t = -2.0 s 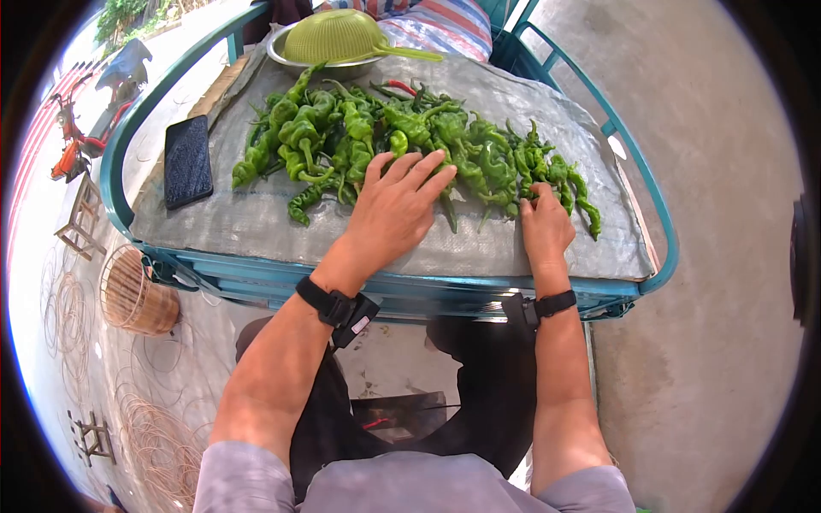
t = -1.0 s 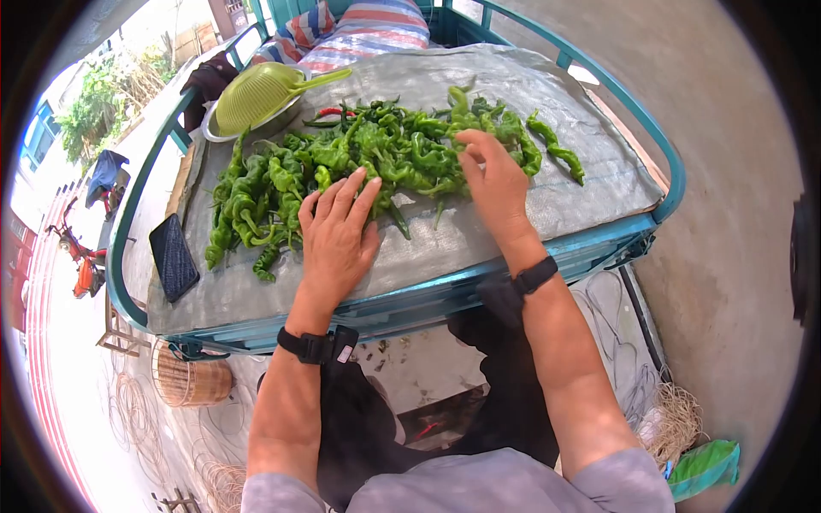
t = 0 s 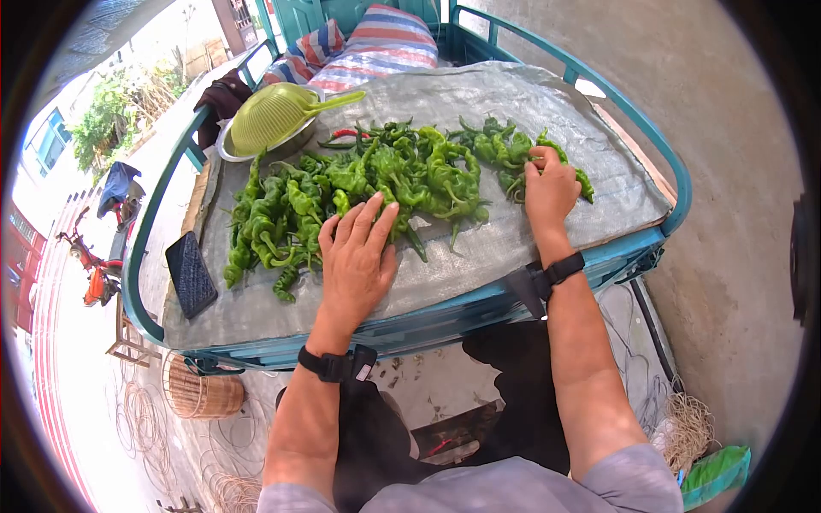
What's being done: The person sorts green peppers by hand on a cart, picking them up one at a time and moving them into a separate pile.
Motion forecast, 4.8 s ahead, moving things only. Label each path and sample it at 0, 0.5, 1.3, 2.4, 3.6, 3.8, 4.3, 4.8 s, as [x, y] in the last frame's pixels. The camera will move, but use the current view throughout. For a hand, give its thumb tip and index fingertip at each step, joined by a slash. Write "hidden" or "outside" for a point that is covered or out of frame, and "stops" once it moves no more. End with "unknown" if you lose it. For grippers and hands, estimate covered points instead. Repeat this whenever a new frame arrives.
wrinkled light green pepper: hidden hidden hidden hidden [537, 182] [537, 185] [534, 147] [482, 172]
right hand: [528, 163]/[537, 154] [491, 173]/[494, 165] [512, 151]/[516, 149] [473, 136]/[496, 141] [543, 181]/[560, 171] [542, 180]/[557, 173] [531, 155]/[545, 152] [533, 166]/[549, 160]

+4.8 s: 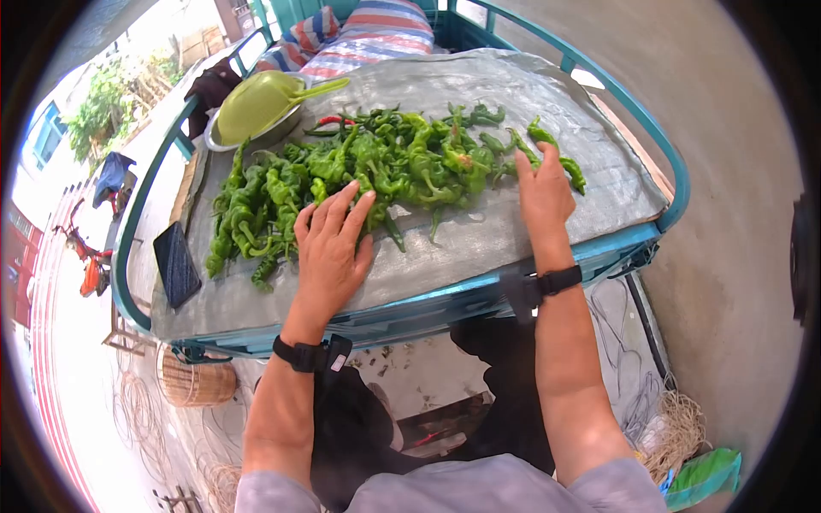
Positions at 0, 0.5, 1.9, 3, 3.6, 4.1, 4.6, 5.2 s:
long twisted green pepper: [563, 159] [563, 159] [558, 154] [497, 149] stops
curled green pepper with stem: hidden hidden hidden [516, 145] [534, 122] [542, 166] [536, 130] [523, 147]
slender pointed green pepper: [525, 149] [548, 134] [504, 155] hidden hidden hidden hidden hidden
right hand: [520, 154]/[538, 149] [526, 157]/[543, 157] [567, 185]/[581, 172] [523, 179]/[533, 166] [537, 147]/[532, 147] [533, 174]/[539, 179] [544, 156]/[543, 148] [532, 169]/[528, 167]

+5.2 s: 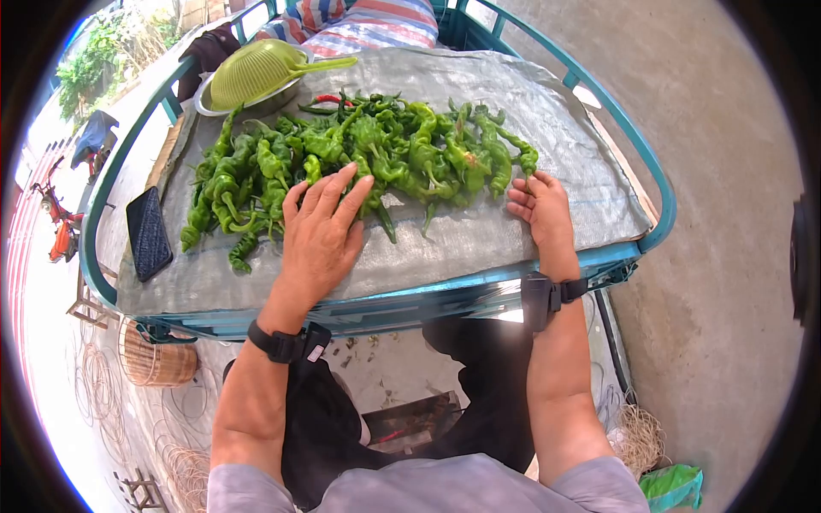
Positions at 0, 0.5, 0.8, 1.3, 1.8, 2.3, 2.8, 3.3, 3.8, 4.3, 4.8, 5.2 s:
curled green pepper with stem: [523, 154] [517, 148] [517, 148] [519, 156] [514, 149] [505, 148] [514, 148] [514, 154] [540, 135] [498, 138] stops
short stubby green pepper: hidden hidden hidden hidden hidden hidden hidden [557, 174] [557, 174] [566, 170] [555, 166] [529, 177]
right hand: [529, 176]/[525, 174] [500, 176]/[518, 164] [486, 185]/[511, 162] [528, 173]/[542, 157] [482, 185]/[495, 156] [499, 173]/[519, 130] [515, 158]/[531, 138] [490, 185]/[511, 182] [525, 154]/[545, 155] [562, 170]/[581, 157] [557, 182]/[556, 176] [535, 200]/[533, 192]

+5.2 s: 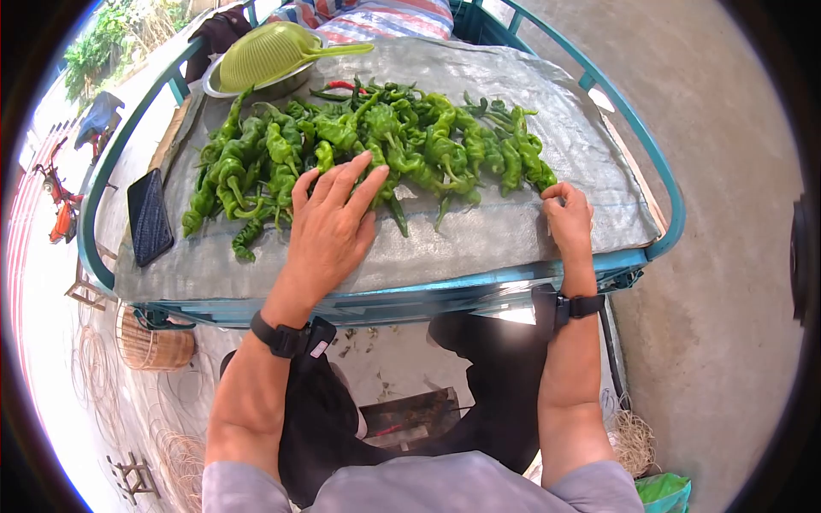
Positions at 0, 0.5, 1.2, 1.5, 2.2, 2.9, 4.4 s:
right hand: [548, 200]/[547, 192] [498, 170]/[495, 157] [498, 161]/[507, 163] [495, 177]/[504, 181] [485, 167]/[484, 168] [514, 152]/[515, 150] [454, 201]/[453, 187]

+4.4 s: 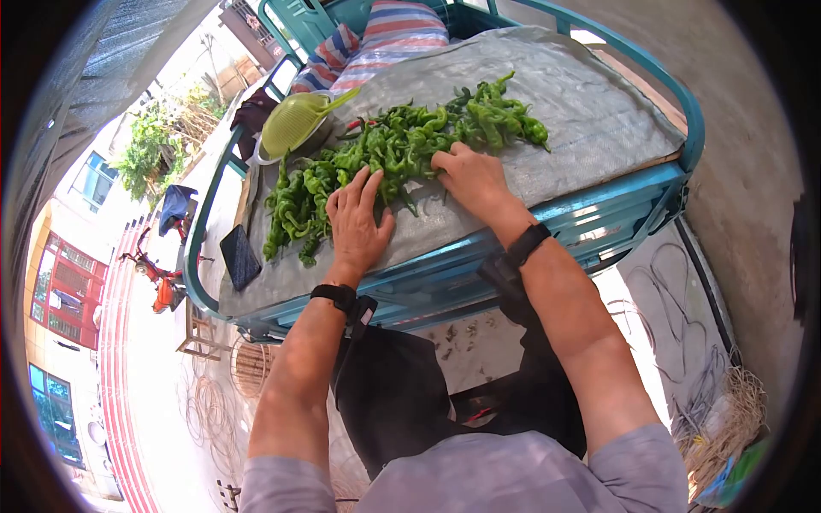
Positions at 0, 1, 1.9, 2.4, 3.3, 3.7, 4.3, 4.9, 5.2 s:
right hand: [444, 177]/[438, 167] [496, 95]/[488, 99] [495, 160]/[489, 143] [487, 151]/[487, 138] [511, 118]/[519, 110] [444, 175]/[454, 135] [456, 159]/[454, 141] [432, 152]/[433, 135] [467, 128]/[466, 110]

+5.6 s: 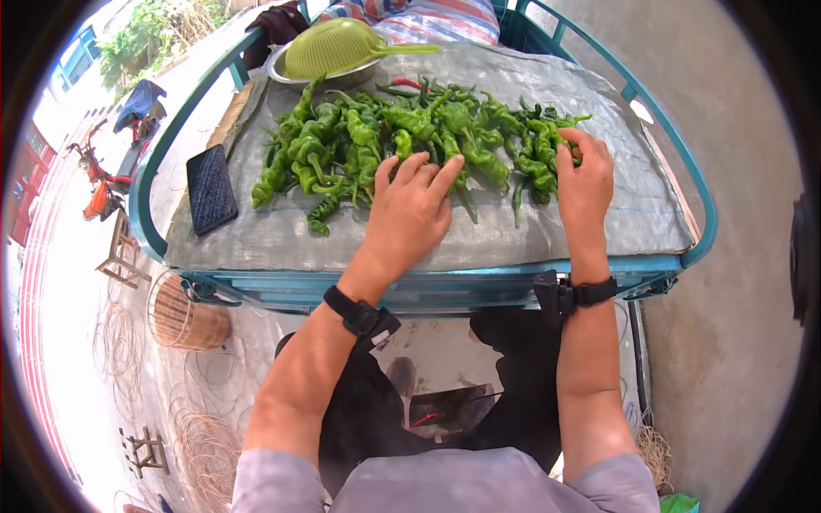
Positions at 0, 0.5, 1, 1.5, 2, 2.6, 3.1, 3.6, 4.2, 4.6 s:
plump green pepper: hidden hidden hidden hidden hidden [505, 132] [505, 132] [497, 128] [537, 141] [549, 111]
right hand: [562, 148]/[565, 134] [488, 98]/[496, 94] [536, 121]/[524, 112] [495, 147]/[490, 136] [552, 119]/[552, 119] [548, 155]/[553, 151] [502, 175]/[501, 151] [499, 152]/[507, 133] [548, 143]/[555, 141] [555, 121]/[563, 112]

